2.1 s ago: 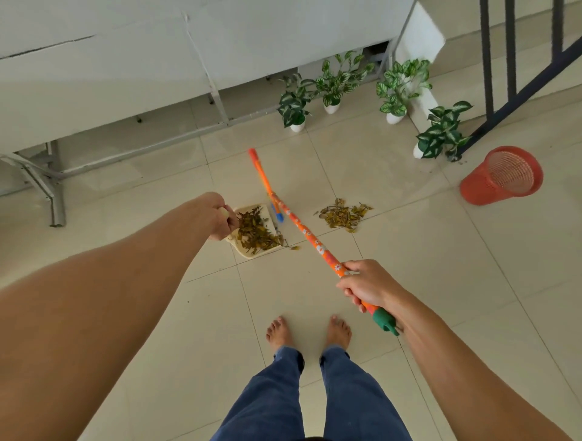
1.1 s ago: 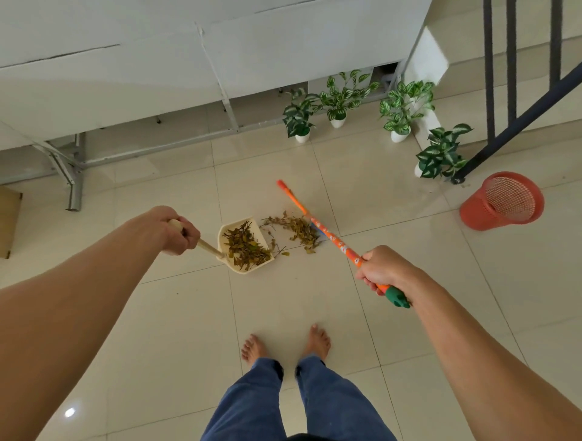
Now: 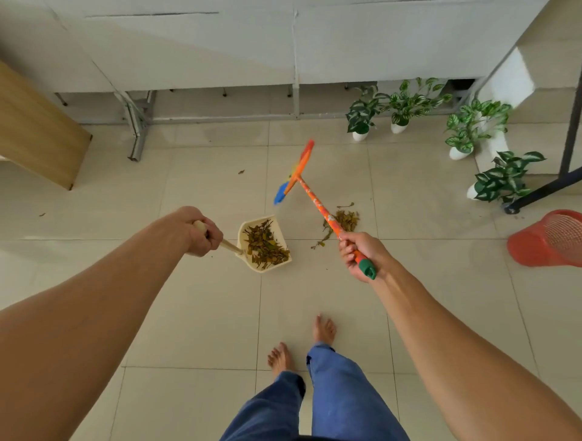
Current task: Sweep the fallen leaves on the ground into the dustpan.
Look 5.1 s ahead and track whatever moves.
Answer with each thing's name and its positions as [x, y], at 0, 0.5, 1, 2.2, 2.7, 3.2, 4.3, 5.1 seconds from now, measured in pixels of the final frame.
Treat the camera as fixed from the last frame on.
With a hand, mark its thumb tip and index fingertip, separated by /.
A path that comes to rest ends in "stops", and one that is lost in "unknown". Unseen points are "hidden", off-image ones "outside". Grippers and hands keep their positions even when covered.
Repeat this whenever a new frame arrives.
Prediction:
orange broom with multicolored bristles: [320, 207] [311, 176] [232, 144] hidden [444, 209] [398, 253] [357, 286] [311, 280]
cream long-handled dustpan: [262, 243] [252, 211] hidden hidden [312, 239] [307, 239] [284, 252] [279, 252]
pile of dry leaves: [265, 245] [254, 211] hidden hidden [313, 240] [308, 240] [285, 253] [279, 254]
left hand: [211, 219]/[199, 220] [197, 214]/[193, 204] unknown
right hand: [338, 236]/[337, 237] [327, 205]/[323, 204] [241, 152]/[238, 150] unknown

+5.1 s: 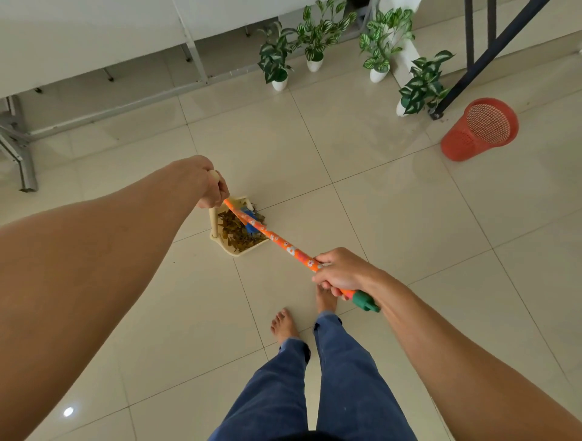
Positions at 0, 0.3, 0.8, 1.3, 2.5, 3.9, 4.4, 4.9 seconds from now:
orange broom with multicolored bristles: [282, 243] [292, 228] [279, 222] [287, 217] [308, 199] [276, 247] [302, 245] [282, 284]
left hand: [218, 181]/[216, 175] [202, 185]/[203, 180] [203, 196]/[202, 191] [193, 209]/[192, 203] unknown
right hand: [319, 280]/[311, 274] [330, 274]/[326, 272] [322, 271]/[321, 269] [335, 257]/[327, 251] [353, 227]/[351, 228] [336, 265]/[326, 263] [354, 282]/[353, 280] [349, 321]/[334, 307]

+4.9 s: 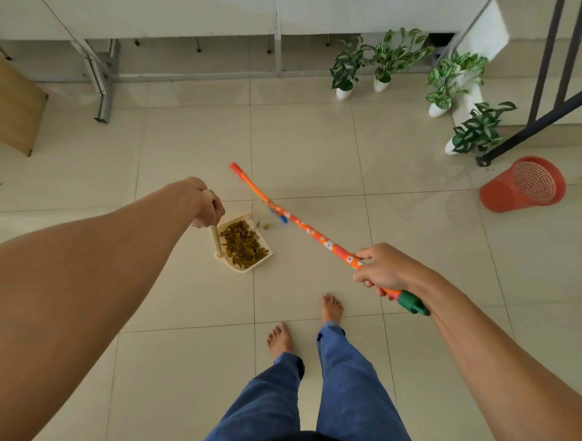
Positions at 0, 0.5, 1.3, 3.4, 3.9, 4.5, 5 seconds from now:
orange broom with multicolored bristles: [311, 232] [287, 250] [296, 247] [414, 162] [390, 152] [388, 129] [391, 144]
cream long-handled dustpan: hidden hidden [241, 253] [323, 175] [317, 169] [312, 163] [314, 167]
pile of dry leaves: hidden hidden [241, 254] [324, 176] [318, 170] [313, 164] [315, 168]
right hand: [361, 278]/[350, 266] [345, 296]/[331, 275] [345, 286]/[337, 281] [441, 174]/[440, 175] [416, 179]/[418, 187] [408, 158]/[413, 164] [423, 170]/[424, 179]

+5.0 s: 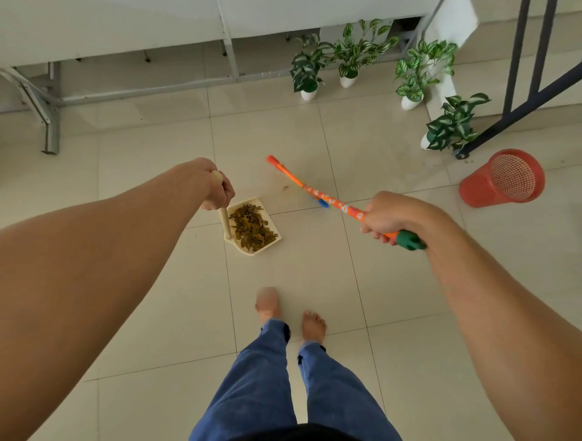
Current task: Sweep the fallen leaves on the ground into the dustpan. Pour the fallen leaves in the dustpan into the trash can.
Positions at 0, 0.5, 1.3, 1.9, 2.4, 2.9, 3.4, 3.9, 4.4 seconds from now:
orange broom with multicolored bristles: [329, 200] [329, 221] [348, 211] [430, 219] [528, 317] outside outside outside outside
cream long-handled dustpan: [251, 227] [255, 231] [273, 233] [355, 220] [433, 251] outside outside outside outside
pile of dry leaves: [252, 228] [256, 233] [274, 235] [355, 222] [434, 253] outside outside outside outside
left hand: [220, 181]/[220, 177] [226, 189]/[226, 184] [237, 200]/[237, 195] [313, 189]/[314, 181] [405, 199]/[410, 186] outside outside outside outside
right hand: [365, 230]/[370, 237] [374, 247]/[378, 252] [377, 244]/[378, 253] [455, 265]/[444, 269] [536, 381]/[526, 385] outside outside outside outside

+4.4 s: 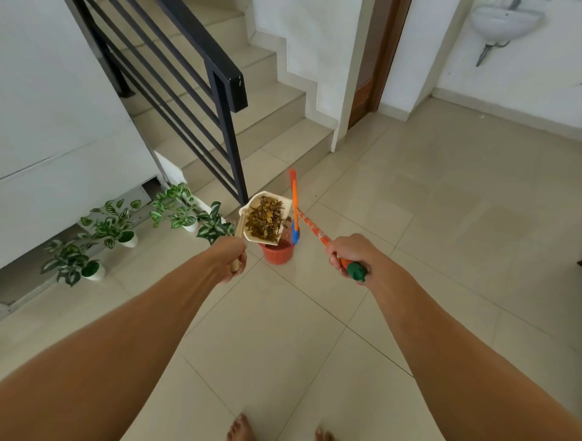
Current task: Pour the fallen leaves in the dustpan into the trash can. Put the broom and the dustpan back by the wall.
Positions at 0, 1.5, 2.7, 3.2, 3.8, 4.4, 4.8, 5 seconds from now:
orange broom with multicolored bristles: [313, 227] [342, 233] [300, 264] [150, 393] outside outside outside outside
cream long-handled dustpan: [265, 218] [284, 212] [241, 264] [90, 399] outside outside outside outside
left hand: [241, 251]/[246, 248] [266, 268]/[254, 263] [209, 281]/[214, 276] [39, 428]/[47, 425] outside outside outside outside
right hand: [333, 255]/[326, 252] [357, 252]/[348, 248] [319, 276]/[311, 269] [180, 399]/[173, 398] outside outside outside outside

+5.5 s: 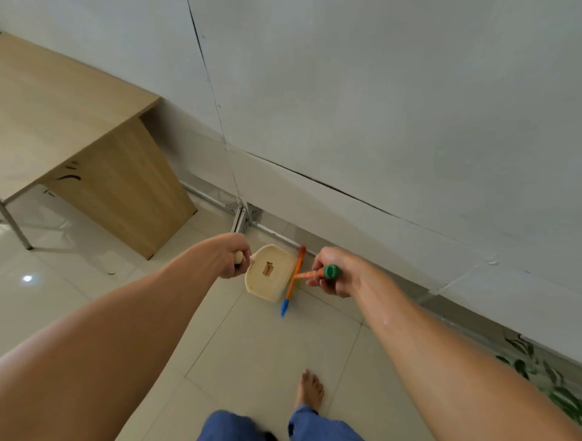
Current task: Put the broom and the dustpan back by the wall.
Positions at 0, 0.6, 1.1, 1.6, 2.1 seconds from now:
orange broom with multicolored bristles: [307, 275] [253, 211] [262, 180] [280, 193] [295, 187]
cream long-handled dustpan: [269, 273] [245, 239] [228, 215] [269, 210] [274, 205]
right hand: [320, 273]/[314, 277] [252, 200]/[251, 193] [265, 152]/[273, 160] [286, 162]/[293, 171] [306, 155]/[309, 161]

